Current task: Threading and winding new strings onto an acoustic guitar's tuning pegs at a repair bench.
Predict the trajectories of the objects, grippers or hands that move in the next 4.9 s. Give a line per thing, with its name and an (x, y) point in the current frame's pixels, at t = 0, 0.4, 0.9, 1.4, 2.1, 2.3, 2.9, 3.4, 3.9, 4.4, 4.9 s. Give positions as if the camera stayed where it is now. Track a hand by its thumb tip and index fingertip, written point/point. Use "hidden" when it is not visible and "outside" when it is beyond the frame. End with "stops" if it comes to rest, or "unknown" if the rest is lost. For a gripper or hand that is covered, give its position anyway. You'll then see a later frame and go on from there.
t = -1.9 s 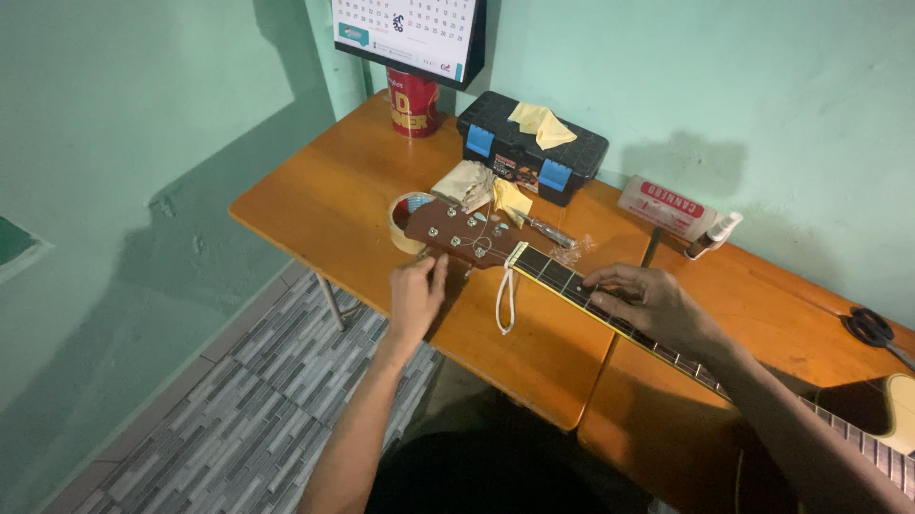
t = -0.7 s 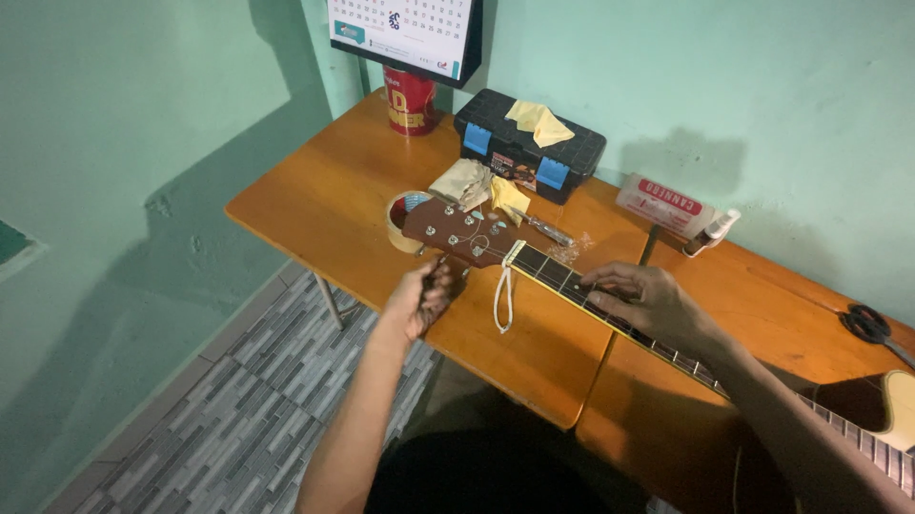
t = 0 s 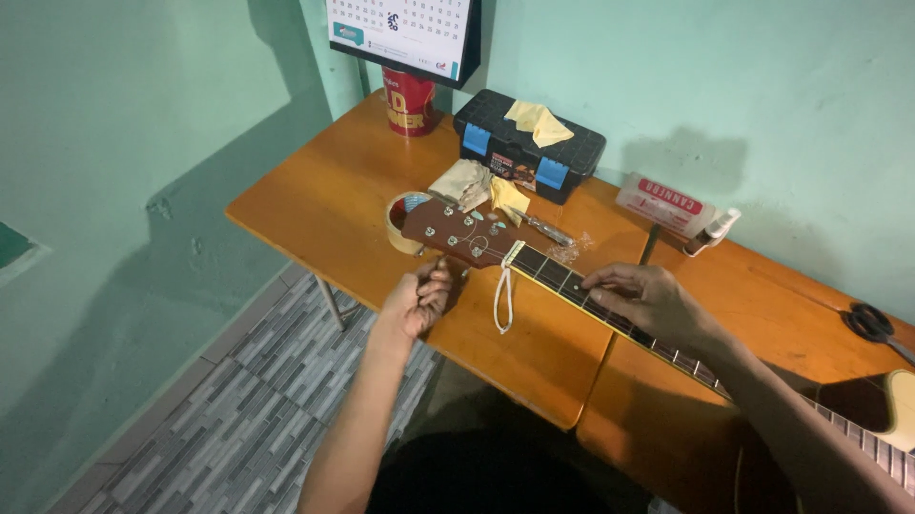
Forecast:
left hand: (438, 265)/(440, 265) (453, 262)/(444, 276) (436, 263)/(440, 266) (449, 260)/(445, 286) (445, 261)/(435, 272) (451, 258)/(446, 268) (447, 257)/(448, 269) (446, 259)/(447, 268) (445, 258)/(439, 284) (430, 257)/(452, 277) (450, 268)/(442, 280)
right hand: (589, 299)/(578, 288) (585, 301)/(580, 285) (586, 305)/(582, 283) (583, 305)/(580, 284) (579, 300)/(576, 271) (515, 292)/(509, 243) (480, 272)/(467, 228) (481, 273)/(461, 237) (485, 269)/(461, 242) (482, 270)/(456, 237) (504, 259)/(495, 219)

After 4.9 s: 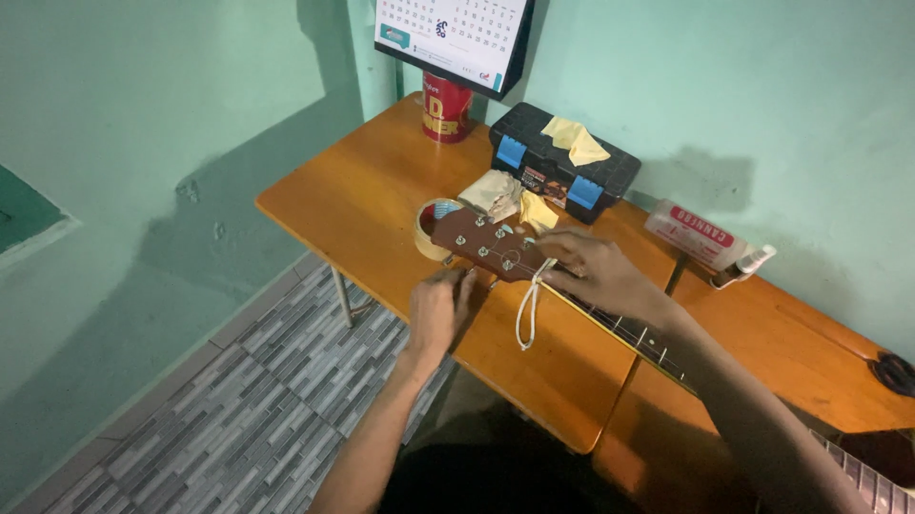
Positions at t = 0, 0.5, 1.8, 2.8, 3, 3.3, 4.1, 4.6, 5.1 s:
thin metal guitar string: (510, 257) (510, 259) (509, 248) (505, 249) (503, 247) (494, 244) (494, 237) stops
left hand: (478, 279)/(468, 290) (478, 274)/(470, 292) (477, 275)/(456, 302) (387, 254)/(394, 259) (387, 255)/(396, 264) (383, 234)/(392, 243) (482, 233)/(487, 220) (486, 240)/(484, 227) (481, 240)/(480, 228)
right hand: (538, 277)/(531, 236) (570, 295)/(556, 257) (518, 249)/(511, 242) (491, 196)/(501, 174) (501, 196)/(504, 199) (456, 216)/(452, 217) (500, 247)/(508, 248) (511, 241)/(503, 232) (499, 231)/(492, 216)

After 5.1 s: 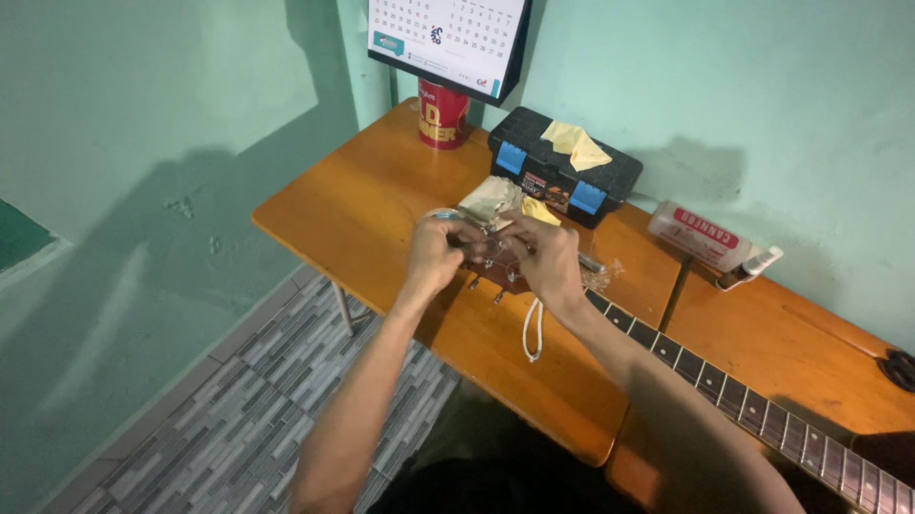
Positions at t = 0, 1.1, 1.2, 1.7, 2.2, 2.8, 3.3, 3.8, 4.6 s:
left hand: (485, 251)/(484, 239) (475, 256)/(486, 243) (474, 257)/(488, 244) (483, 257)/(490, 247) (493, 257)/(494, 246) (494, 260)/(495, 247) (499, 261)/(493, 258) (490, 262)/(485, 265) (490, 262)/(484, 267)

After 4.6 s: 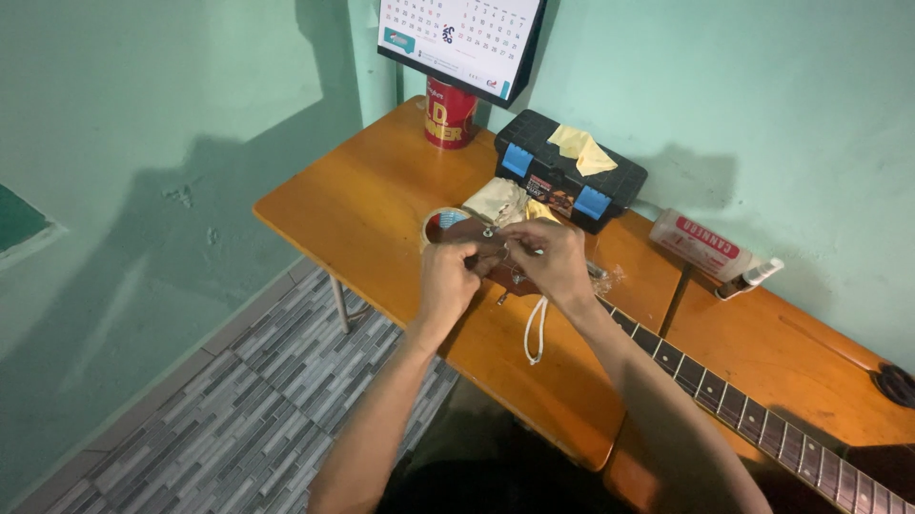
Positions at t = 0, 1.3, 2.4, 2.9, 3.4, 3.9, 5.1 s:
left hand: (495, 262)/(488, 267) (497, 266)/(498, 261) (496, 262)/(498, 258) (496, 263)/(499, 259) (496, 261)/(498, 255) (479, 270)/(483, 259) (492, 255)/(495, 239)
right hand: (508, 241)/(500, 228) (504, 245)/(496, 244) (509, 248)/(500, 237) (499, 254)/(494, 250) stops

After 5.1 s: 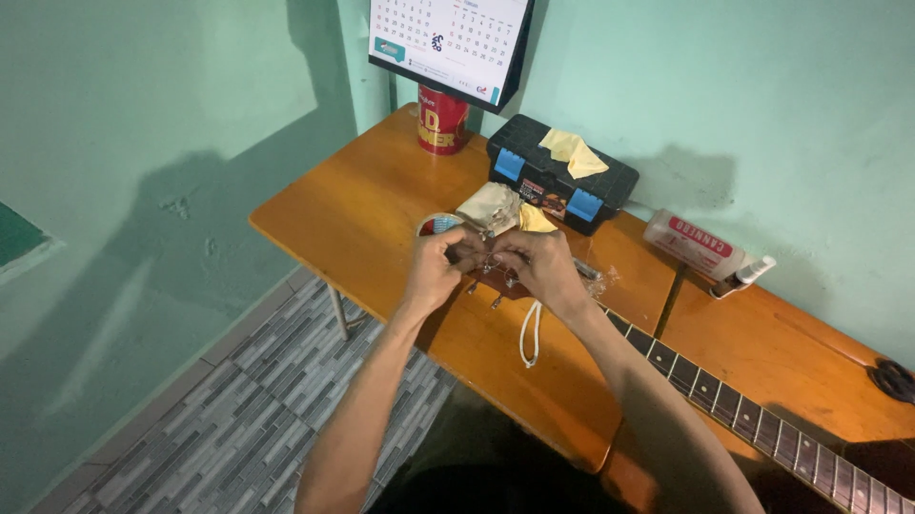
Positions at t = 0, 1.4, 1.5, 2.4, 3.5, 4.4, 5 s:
thin metal guitar string: (488, 254) (486, 252) (485, 253) (485, 254) (485, 254) (495, 252) (502, 265)
left hand: (485, 259)/(487, 243) (478, 251)/(465, 257) (476, 254)/(460, 257) (480, 272)/(480, 274) (487, 253)/(488, 237) (472, 251)/(477, 243) (464, 254)/(473, 243)
right hand: (492, 257)/(489, 253) (493, 256)/(488, 250) (492, 257)/(490, 250) (494, 255)/(487, 247) (489, 272)/(494, 265) (520, 258)/(511, 241) (581, 298)/(572, 280)

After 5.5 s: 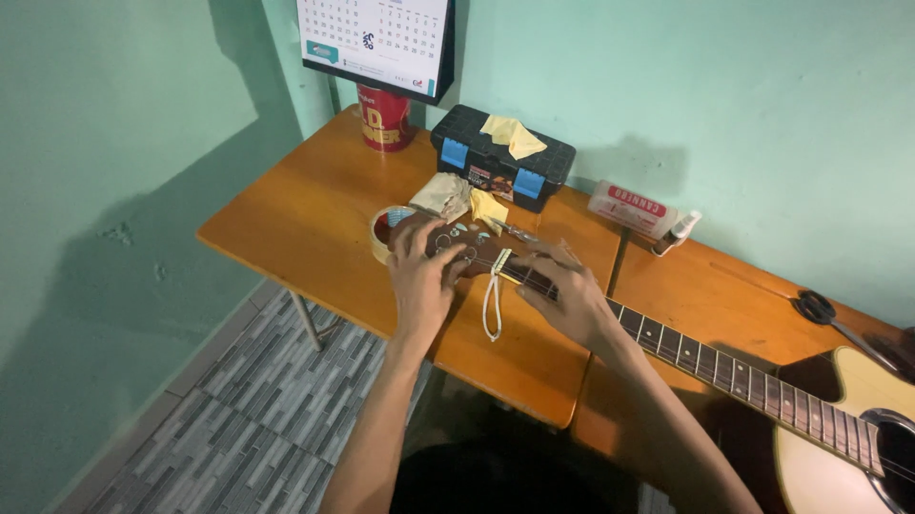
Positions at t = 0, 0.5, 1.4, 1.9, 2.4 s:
left hand: (465, 263)/(464, 252) (459, 259)/(457, 252) (464, 257)/(461, 252) (467, 248)/(463, 244) (434, 249)/(441, 237)
right hand: (517, 287)/(513, 258) (487, 270)/(482, 252) (484, 271)/(479, 248) (482, 273)/(478, 250) (494, 267)/(490, 243)

